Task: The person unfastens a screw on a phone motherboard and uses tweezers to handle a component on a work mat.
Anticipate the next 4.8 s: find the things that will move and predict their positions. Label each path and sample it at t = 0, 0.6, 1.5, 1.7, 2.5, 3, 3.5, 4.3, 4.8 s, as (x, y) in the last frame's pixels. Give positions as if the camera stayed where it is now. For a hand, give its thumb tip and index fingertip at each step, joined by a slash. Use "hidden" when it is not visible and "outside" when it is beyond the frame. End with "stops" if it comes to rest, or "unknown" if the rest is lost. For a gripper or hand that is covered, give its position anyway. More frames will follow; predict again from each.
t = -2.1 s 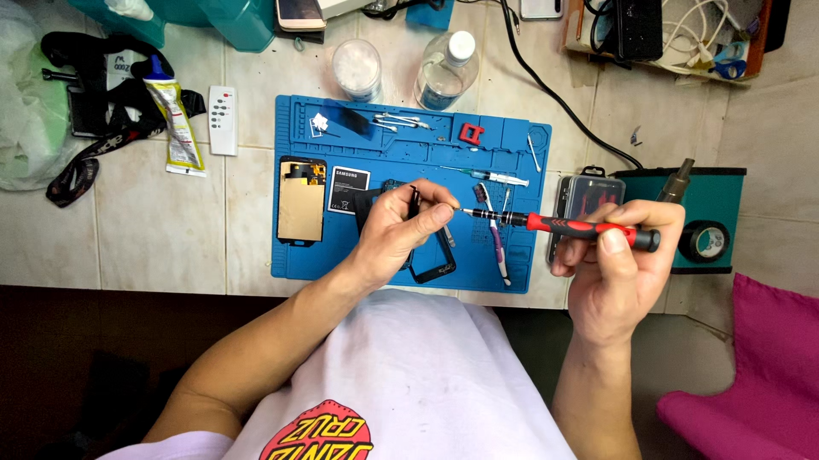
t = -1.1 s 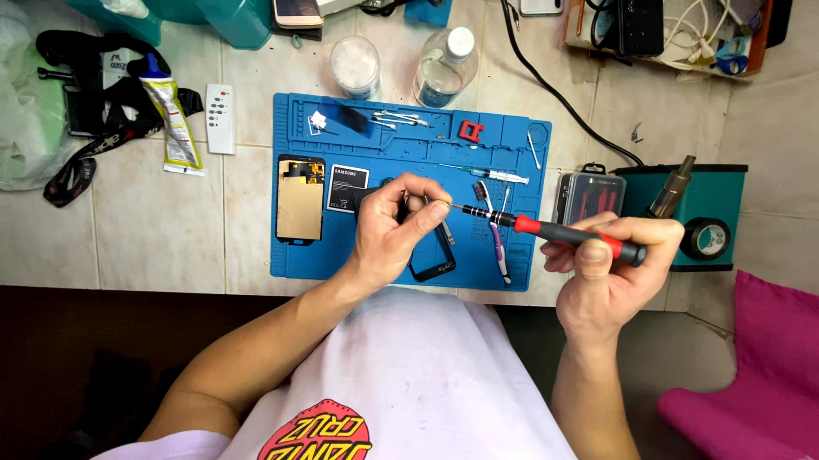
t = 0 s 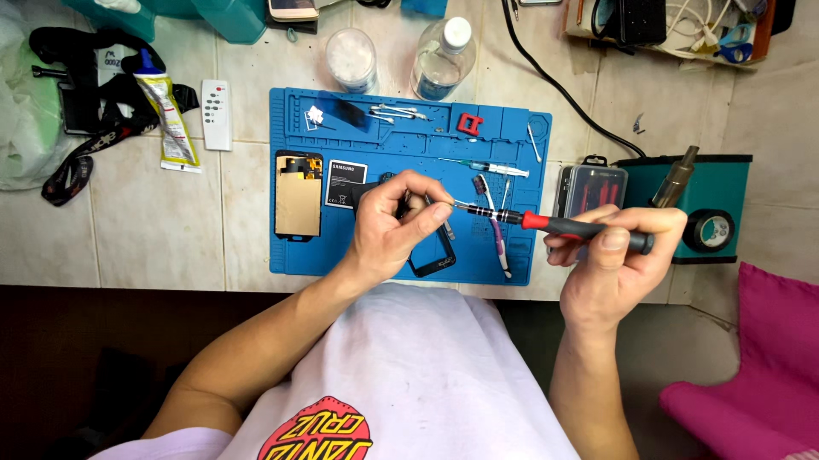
red and black precision screwdriver: (553, 225) (543, 225) (543, 225) (543, 225) (542, 226) (542, 226) (530, 214) (526, 238) (527, 233)
dark metal tweezers: (402, 206) (396, 204) (393, 201) (394, 204) (391, 206) (391, 206) (387, 203) (375, 217) (375, 213)
left hand: (444, 208)/(446, 203) (444, 207)/(444, 196) (435, 202)/(436, 197) (440, 208)/(439, 200) (441, 208)/(439, 200) (440, 207)/(439, 200) (430, 204)/(429, 198) (422, 219)/(416, 217) (425, 221)/(418, 210)
right hand: (616, 230)/(618, 224) (605, 216)/(581, 246) (615, 219)/(581, 239) (614, 218)/(582, 242) (609, 220)/(581, 242) (609, 219)/(581, 242) (570, 219)/(580, 197) (556, 253)/(574, 234) (563, 247)/(579, 231)

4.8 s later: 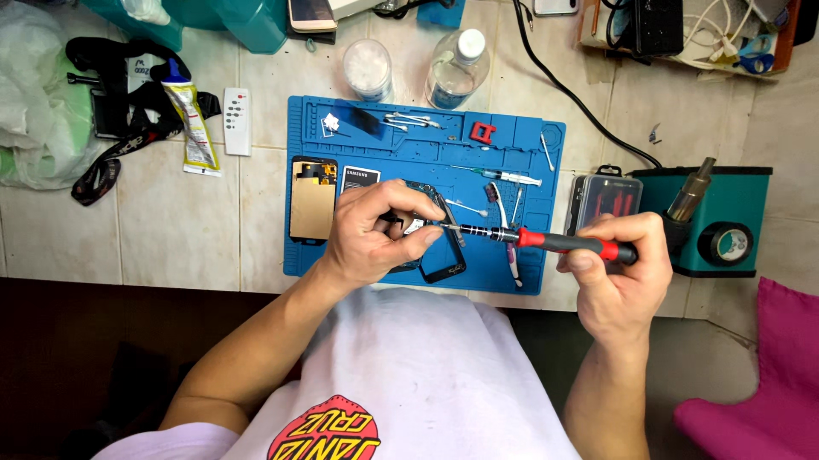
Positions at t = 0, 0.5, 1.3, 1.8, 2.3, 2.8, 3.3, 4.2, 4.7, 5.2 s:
red and black precision screwdriver: (540, 240) (539, 238) (534, 246) (538, 242) (567, 212) (572, 210) (497, 191) (469, 195) (487, 194) (491, 167)
opened phone body with motherboard: (408, 230) (408, 230) (408, 230) (408, 230) (408, 230) (408, 230) (408, 230) (415, 233) (417, 222) (397, 193)
dark metal tweezers: (389, 217) (388, 216) (389, 216) (388, 209) (457, 177) (474, 191) (449, 183) (449, 183) (449, 183) hidden
left hand: (438, 226)/(431, 215) (435, 221)/(430, 216) (436, 221)/(431, 220) (437, 219)/(431, 203) (458, 189)/(463, 176) (467, 195)/(475, 186) (393, 216)/(383, 182) (402, 233)/(389, 200) (413, 206)/(408, 185) (384, 143)/(414, 139)
right hand: (577, 255)/(593, 240) (575, 251)/(590, 238) (575, 252)/(578, 261) (592, 248)/(589, 256) (617, 221)/(601, 230) (621, 220)/(605, 229) (534, 199)/(508, 217) (492, 202)/(466, 227) (508, 197)/(477, 222) (526, 178)/(487, 213)

